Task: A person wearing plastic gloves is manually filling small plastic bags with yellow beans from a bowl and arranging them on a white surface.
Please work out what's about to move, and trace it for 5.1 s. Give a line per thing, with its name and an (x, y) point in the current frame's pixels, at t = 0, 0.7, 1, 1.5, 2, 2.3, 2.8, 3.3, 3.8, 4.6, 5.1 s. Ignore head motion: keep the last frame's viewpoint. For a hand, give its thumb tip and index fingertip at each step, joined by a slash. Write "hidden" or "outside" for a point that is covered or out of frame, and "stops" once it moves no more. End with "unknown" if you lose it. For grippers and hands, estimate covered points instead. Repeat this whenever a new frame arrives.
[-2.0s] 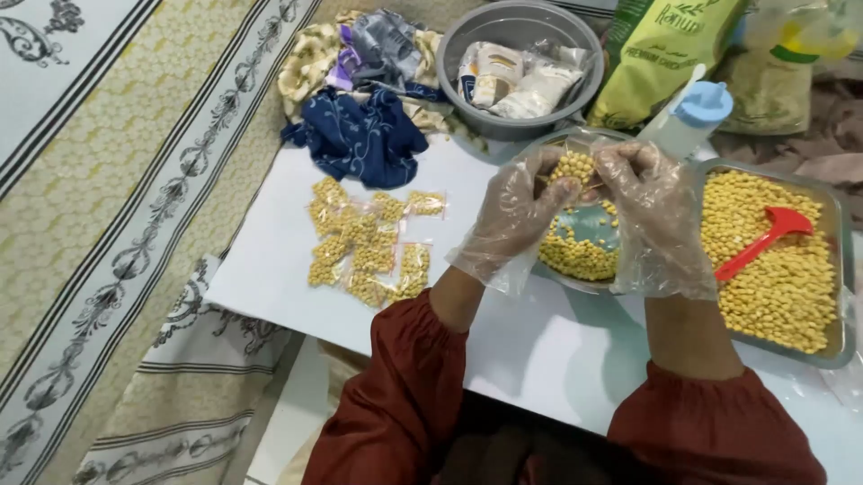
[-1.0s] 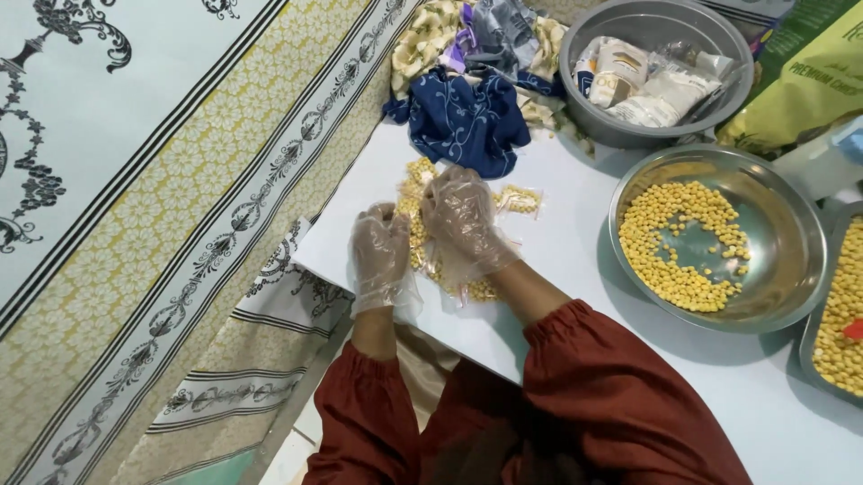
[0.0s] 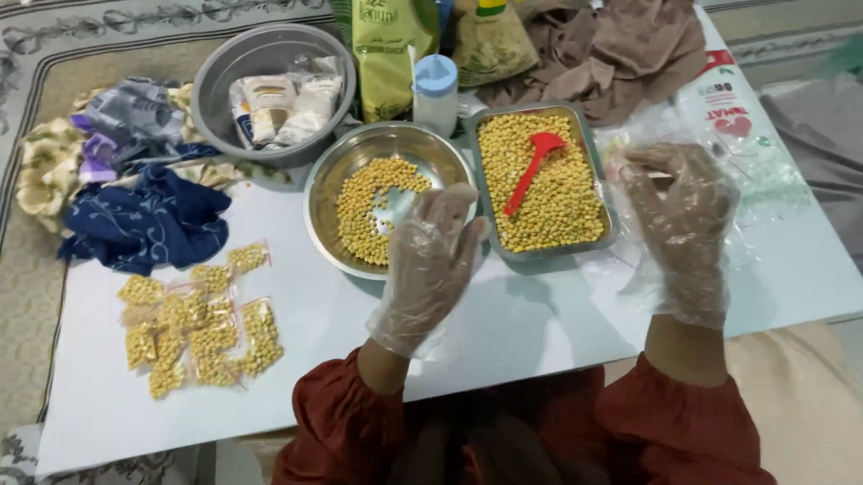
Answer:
small clear zip bag: (623, 168) (541, 199) (540, 200) (482, 187) (489, 189) (488, 186) (479, 195) (476, 190) (474, 189) (477, 183) (464, 192)
left hand: (482, 214)/(476, 192) (538, 215)/(539, 218) (520, 217)/(525, 206) (502, 204)/(499, 150) (504, 198)/(493, 186) (487, 182)/(485, 181) (493, 172)/(491, 192) (493, 181)/(484, 187) (495, 165)/(484, 186) (494, 190)/(485, 186) (448, 162)/(450, 183)
right hand: (622, 171)/(634, 157) (542, 211)/(548, 197) (543, 200)/(546, 193) (476, 186)/(478, 177) (477, 196)/(484, 190) (500, 176)/(488, 174) (474, 186)/(465, 189) (482, 186)/(473, 188) (478, 200)/(461, 192) (470, 185)/(463, 178) (478, 245)/(474, 218)

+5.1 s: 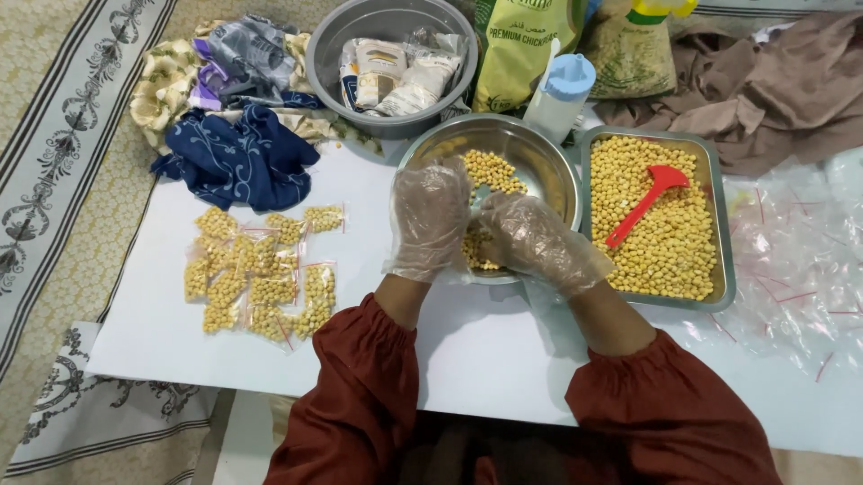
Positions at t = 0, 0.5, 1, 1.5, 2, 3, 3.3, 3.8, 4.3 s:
small clear zip bag: (467, 199) (464, 182) (474, 192) (471, 205) (486, 203) (484, 203) (470, 205) (482, 205) (468, 210)
left hand: (452, 167)/(452, 189) (499, 183)/(478, 188) (491, 187)/(475, 204) (482, 200)/(466, 202) (510, 211)/(495, 213) (511, 215)/(490, 208) (464, 203)/(464, 204) (488, 208)/(469, 201) (463, 203)/(459, 214)
right hand: (478, 253)/(476, 226) (476, 246)/(478, 235) (481, 186)/(476, 190) (487, 240)/(482, 234) (489, 189)/(487, 193) (478, 197)/(483, 187) (510, 220)/(490, 207) (510, 201)/(504, 202) (501, 250)/(511, 222)

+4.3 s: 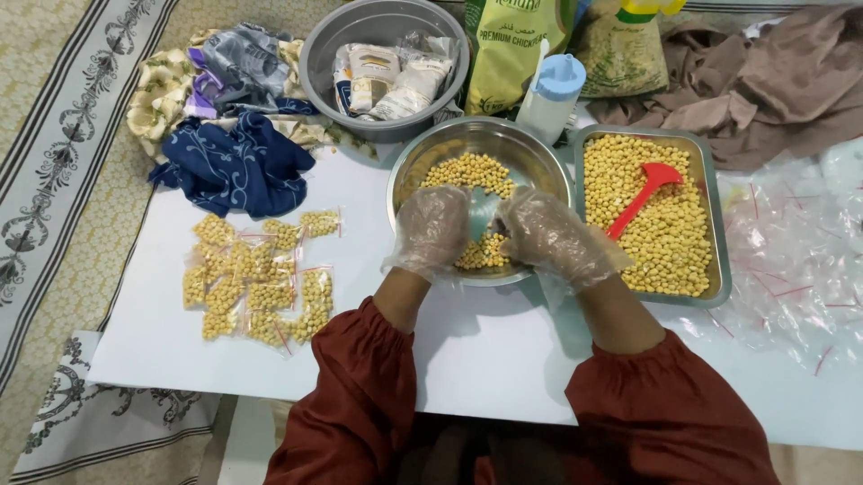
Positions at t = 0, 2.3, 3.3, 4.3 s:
left hand: (461, 205)/(458, 216) (491, 220)/(482, 212) (485, 213)/(473, 211) (495, 219)/(488, 215)
right hand: (500, 251)/(510, 223) (502, 210)/(503, 213) (506, 218)/(503, 217) (512, 220)/(509, 210)

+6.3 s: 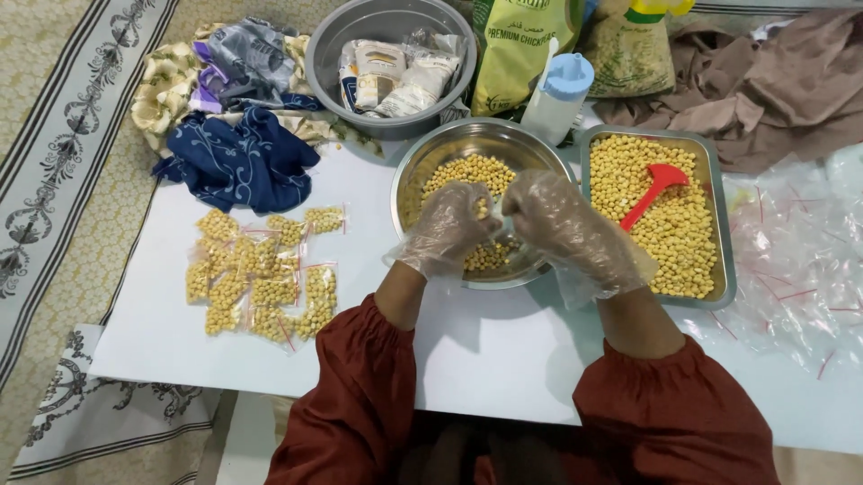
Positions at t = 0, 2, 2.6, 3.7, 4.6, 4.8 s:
small clear zip bag: (483, 209) (481, 208) (459, 200) (468, 204) stops
left hand: (498, 218)/(489, 202) (495, 219)/(489, 211) (466, 186)/(453, 196) (474, 208)/(466, 207) (477, 219)/(462, 212) (475, 221)/(465, 214)
right hand: (508, 214)/(508, 211) (503, 206)/(498, 203) (460, 257)/(467, 230) (479, 244)/(481, 233) (481, 255)/(489, 227) (480, 250)/(483, 242)

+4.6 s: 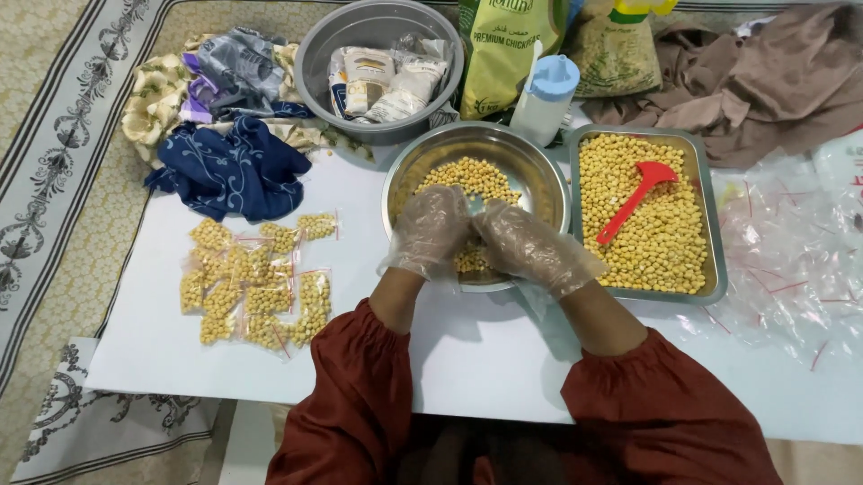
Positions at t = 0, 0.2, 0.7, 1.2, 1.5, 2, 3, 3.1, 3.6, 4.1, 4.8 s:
left hand: (476, 221)/(461, 214) (475, 223)/(464, 216) (494, 227)/(490, 211) (477, 213)/(460, 206) (471, 212)/(461, 209) (485, 216)/(476, 217) (502, 240)/(504, 202) (497, 246)/(503, 204) (484, 236)/(495, 207) (501, 242)/(501, 201) (499, 234)/(497, 210)
right hand: (481, 256)/(488, 229) (480, 251)/(483, 243) (477, 207)/(474, 203) (481, 255)/(481, 242) (477, 268)/(482, 243) (504, 210)/(503, 208) (481, 221)/(479, 205) (477, 217)/(474, 210) (489, 216)/(467, 198) (488, 199)/(478, 202) (496, 202)/(472, 199)

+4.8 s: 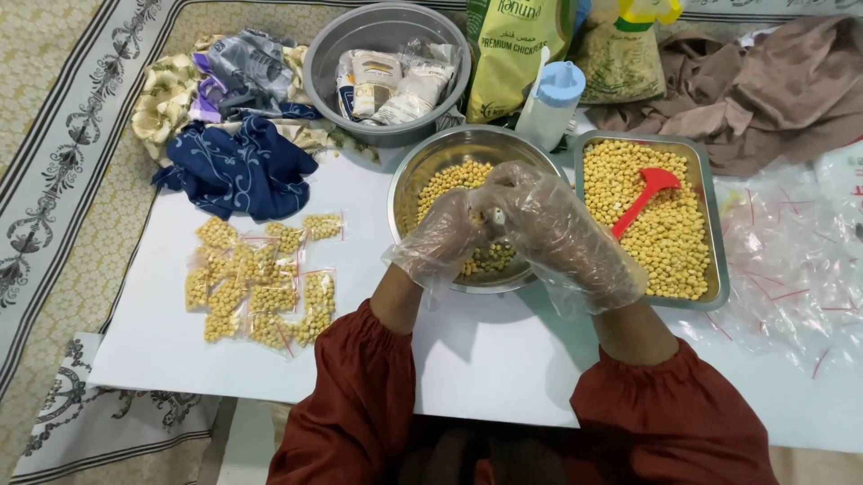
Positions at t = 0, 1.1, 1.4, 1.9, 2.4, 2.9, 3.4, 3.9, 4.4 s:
small clear zip bag: (479, 213) (487, 204) (489, 203) (490, 199) (491, 199) (487, 201) (493, 194) stops
left hand: (500, 234)/(498, 210) (513, 227)/(508, 198) (532, 226)/(523, 194) (517, 219)/(514, 199) (506, 215)/(505, 192) (507, 217)/(510, 206) (502, 207)/(499, 196) (493, 195)/(498, 197) (492, 205)/(495, 204)
right hand: (498, 202)/(474, 199) (495, 208)/(499, 201) (505, 197)/(506, 197) (501, 197)/(492, 178) (492, 196)/(486, 176) (497, 198)/(498, 192) (507, 191)/(501, 176) (504, 198)/(498, 176) (489, 204)/(493, 183)

